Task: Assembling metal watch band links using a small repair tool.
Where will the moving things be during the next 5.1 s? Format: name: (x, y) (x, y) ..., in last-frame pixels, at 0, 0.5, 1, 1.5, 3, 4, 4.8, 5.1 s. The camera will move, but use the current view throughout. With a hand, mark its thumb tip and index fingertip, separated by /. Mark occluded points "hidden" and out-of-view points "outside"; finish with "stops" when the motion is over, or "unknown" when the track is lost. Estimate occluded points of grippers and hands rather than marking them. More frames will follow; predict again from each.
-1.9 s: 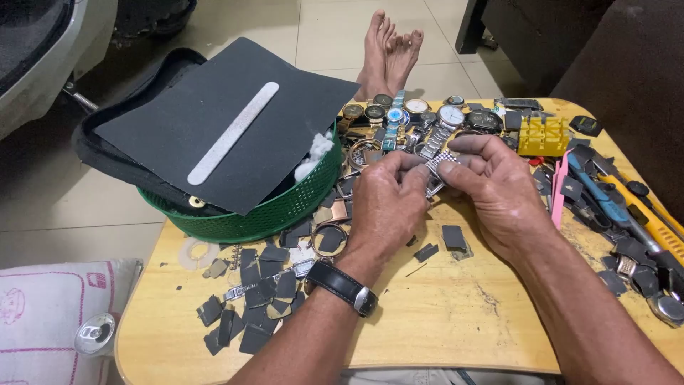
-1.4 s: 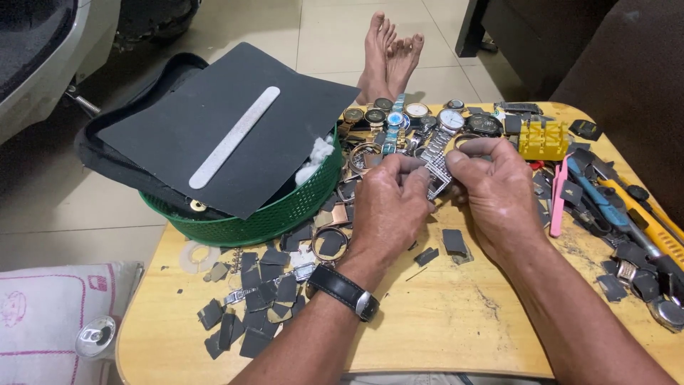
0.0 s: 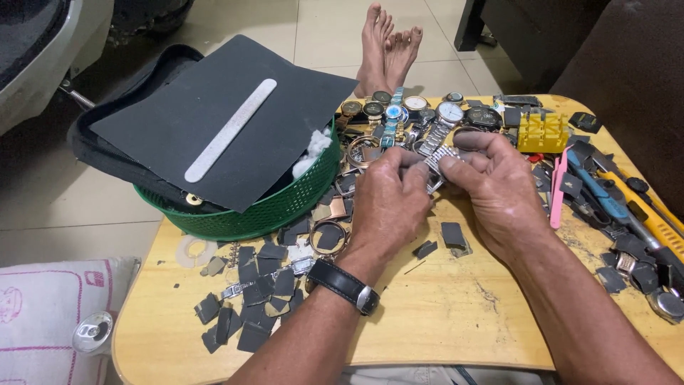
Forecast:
left hand: (417, 171)/(422, 164) (422, 172)/(425, 168) (424, 176)/(432, 171) (415, 169)/(425, 163) (418, 169)/(424, 162) (426, 173)/(437, 171) (415, 169)/(422, 163) (416, 171)/(423, 167)
right hand: (443, 157)/(459, 137) (452, 152)/(467, 139) (452, 148)/(464, 139) (438, 163)/(452, 137) (454, 152)/(467, 140) (456, 145)/(464, 141) (446, 155)/(459, 143) (445, 153)/(456, 145)

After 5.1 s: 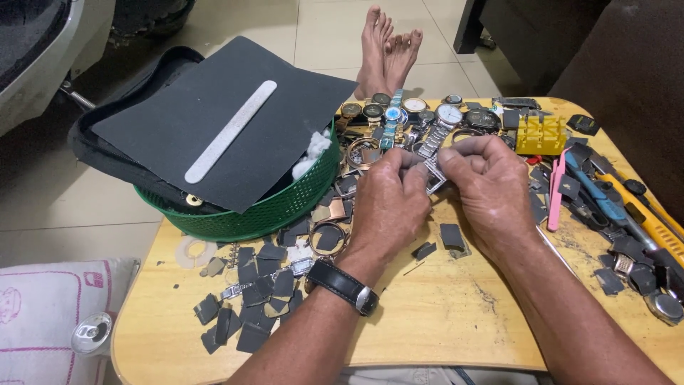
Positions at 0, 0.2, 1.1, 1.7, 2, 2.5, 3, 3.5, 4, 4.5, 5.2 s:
left hand: (415, 171)/(423, 167) (415, 171)/(423, 168) (416, 168)/(426, 165) (419, 171)/(429, 167) (417, 170)/(426, 167) (408, 167)/(415, 162) (415, 166)/(422, 162) (421, 171)/(432, 169) (418, 161)/(418, 157) (419, 159)/(424, 162) (413, 158)/(410, 146)
right hand: (444, 153)/(456, 144) (440, 157)/(453, 142) (452, 146)/(458, 138) (444, 144)/(458, 141) (446, 148)/(457, 143) (438, 155)/(450, 141) (454, 143)/(460, 138) (438, 152)/(454, 138) (429, 170)/(438, 154) (440, 156)/(445, 150) (448, 153)/(453, 145)

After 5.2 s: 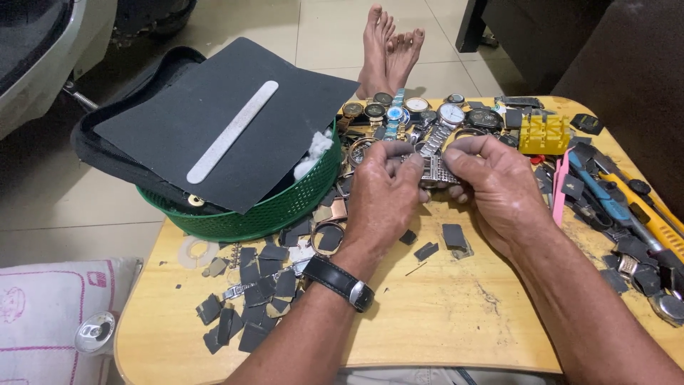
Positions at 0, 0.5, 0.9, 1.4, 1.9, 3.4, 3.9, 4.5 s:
right hand: (449, 154)/(454, 147) (438, 156)/(447, 154) (430, 169)/(443, 152) (437, 159)/(447, 150) (443, 156)/(453, 144) (435, 157)/(449, 150) (433, 171)/(443, 154) (426, 170)/(444, 151)

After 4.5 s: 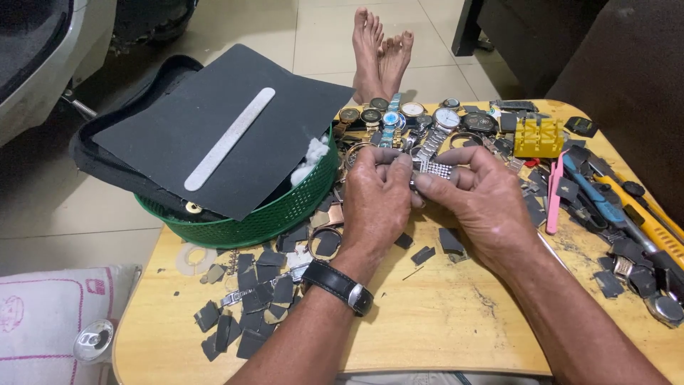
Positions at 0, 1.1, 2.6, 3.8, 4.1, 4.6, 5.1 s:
silver square-case watch with metal link band: (426, 173) (427, 200) (433, 192) (432, 194) (433, 193) (436, 190) (440, 178)
left hand: (402, 160)/(399, 156) (408, 161)/(408, 149) (418, 173)/(416, 156) (416, 174)/(417, 157) (417, 173)/(414, 154) (427, 182)/(432, 170) (430, 178)/(430, 163)
right hand: (419, 177)/(438, 157) (427, 168)/(434, 168) (448, 159)/(450, 159) (436, 170)/(444, 161) (439, 167)/(453, 155) (440, 161)/(456, 152) (451, 158)/(468, 148)

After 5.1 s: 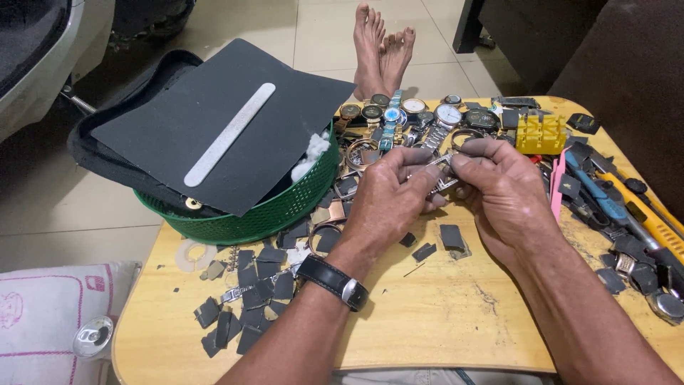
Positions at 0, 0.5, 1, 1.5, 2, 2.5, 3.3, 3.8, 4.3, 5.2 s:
silver square-case watch with metal link band: (441, 174) (435, 171) (442, 185) (440, 183) (439, 181) (443, 187) (450, 183) (452, 187) (453, 186) (442, 184)
left hand: (431, 174)/(431, 159) (427, 176)/(417, 151) (425, 180)/(426, 153) (419, 179)/(422, 153) (414, 177)/(415, 148) (427, 178)/(423, 152) (427, 177)/(428, 152) (435, 185)/(437, 164) (436, 186)/(435, 159) (425, 182)/(422, 161)
right hand: (453, 154)/(469, 144) (452, 154)/(461, 148) (439, 164)/(442, 159) (444, 165)/(445, 153) (448, 166)/(449, 149) (444, 163)/(446, 152) (452, 151)/(458, 148) (454, 164)/(452, 159) (455, 164)/(450, 155) (457, 171)/(452, 152)

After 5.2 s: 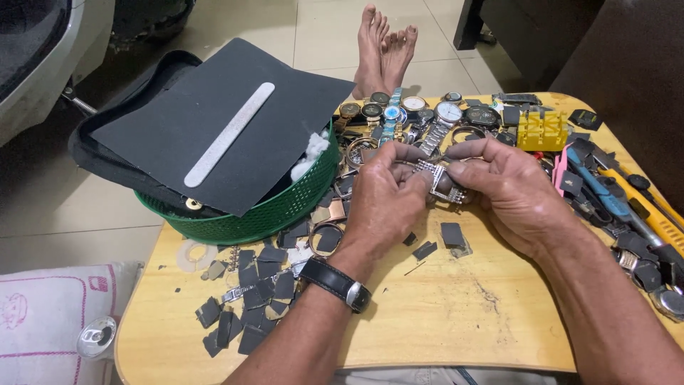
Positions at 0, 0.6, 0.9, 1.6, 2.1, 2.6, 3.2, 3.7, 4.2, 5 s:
silver square-case watch with metal link band: (442, 183) (444, 185) (441, 181) (446, 187) (450, 184) (439, 174) (431, 169) (436, 170) (439, 173) (447, 184)
left hand: (426, 180)/(422, 159) (428, 181)/(426, 163) (427, 179)/(421, 158) (434, 183)/(429, 162) (443, 189)/(445, 179) (437, 180)/(436, 163) (429, 179)/(416, 146) (435, 186)/(422, 145) (427, 176)/(421, 151) (440, 182)/(430, 158)
right hand: (457, 170)/(452, 150) (448, 164)/(452, 154) (454, 171)/(454, 156) (446, 165)/(448, 159) (463, 156)/(464, 149) (459, 164)/(462, 140) (444, 153)/(457, 152) (451, 145)/(455, 147) (451, 154)/(458, 149) (448, 149)/(458, 150)

